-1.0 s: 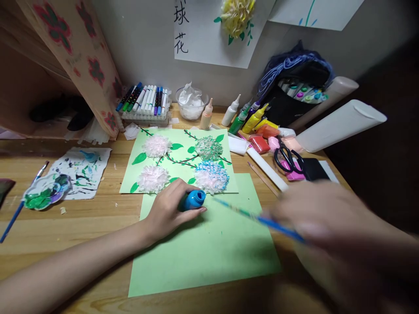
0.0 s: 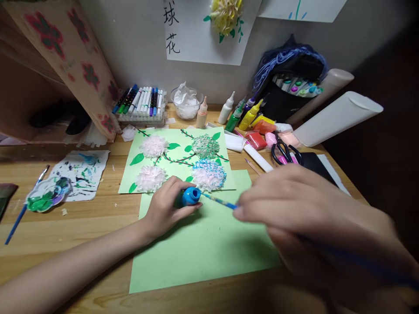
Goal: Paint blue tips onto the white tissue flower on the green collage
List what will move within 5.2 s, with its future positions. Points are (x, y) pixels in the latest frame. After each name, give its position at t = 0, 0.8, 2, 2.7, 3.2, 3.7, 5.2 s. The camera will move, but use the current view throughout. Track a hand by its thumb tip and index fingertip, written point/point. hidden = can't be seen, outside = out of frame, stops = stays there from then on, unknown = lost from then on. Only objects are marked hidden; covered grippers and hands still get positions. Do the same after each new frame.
thin blue paintbrush: (295, 235) (262, 167) (234, 162) (257, 197) (259, 163) (227, 155) (219, 164)
right hand: (281, 276)/(265, 276) (238, 169)/(224, 185) (224, 160)/(218, 167) (233, 195)/(218, 205) (255, 155)/(236, 167) (216, 157)/(211, 164) (209, 166)/(205, 171)

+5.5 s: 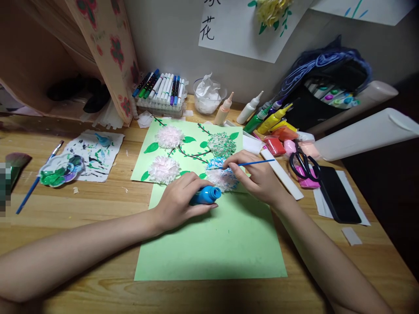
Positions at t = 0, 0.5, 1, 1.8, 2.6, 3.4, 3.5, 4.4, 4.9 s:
thin blue paintbrush: (244, 165) (251, 164) (250, 149) (248, 117) (216, 133) stops

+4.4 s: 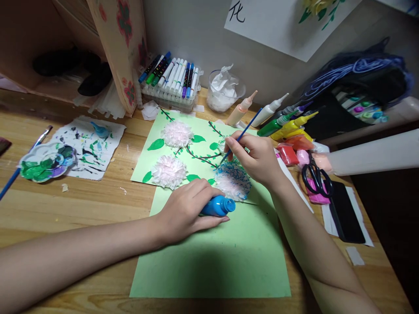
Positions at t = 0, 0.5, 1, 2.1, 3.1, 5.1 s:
thin blue paintbrush: (239, 139) (237, 139) (238, 146) (233, 148) (239, 146) hidden
right hand: (225, 140)/(229, 157) (224, 141)/(229, 157) (223, 149)/(225, 161) (218, 151)/(224, 163) (223, 148)/(227, 162) unknown

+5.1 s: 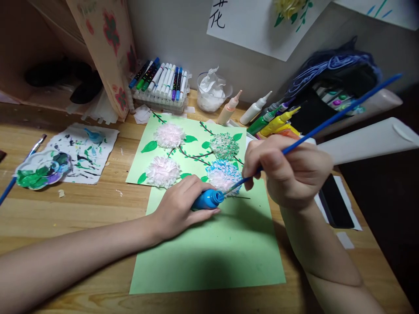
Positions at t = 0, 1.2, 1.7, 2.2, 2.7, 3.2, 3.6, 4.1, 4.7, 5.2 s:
thin blue paintbrush: hidden (231, 139) (226, 141) (232, 139) (226, 143) (223, 143) (227, 141) (224, 143) (224, 144) (287, 154)

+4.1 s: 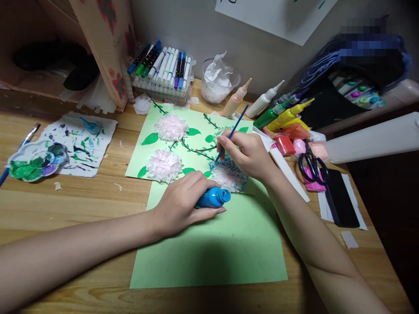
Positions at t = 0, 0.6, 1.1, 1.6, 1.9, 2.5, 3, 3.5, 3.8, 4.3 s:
thin blue paintbrush: (230, 136) (232, 137) (314, 147) (311, 127) (310, 117) (231, 141) (237, 139) (238, 139) (246, 137) (248, 145)
right hand: (218, 139)/(220, 154) (219, 139)/(222, 156) (332, 123)/(276, 166) unknown

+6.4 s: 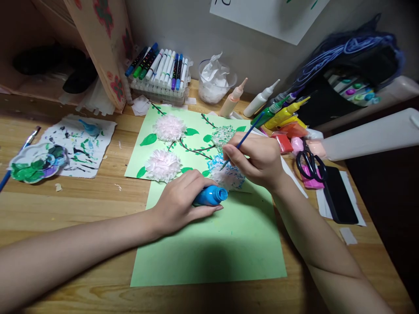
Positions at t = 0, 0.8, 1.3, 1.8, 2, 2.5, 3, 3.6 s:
thin blue paintbrush: (240, 144) (236, 144) (240, 140) (244, 138) (240, 140) (305, 137) (269, 199) (264, 196)
left hand: (221, 206)/(215, 189) (221, 207)/(215, 189) (220, 207)/(215, 188) (221, 207)/(215, 189) (221, 207)/(215, 189) (220, 208)/(215, 190) (216, 200)/(212, 184) (215, 197)/(212, 183)
right hand: (223, 148)/(227, 164) (222, 147)/(227, 161) (225, 144)/(226, 158) (227, 140)/(226, 157) (226, 141)/(225, 157) (279, 139)/(254, 150) (258, 193)/(247, 191) (256, 191)/(246, 190)

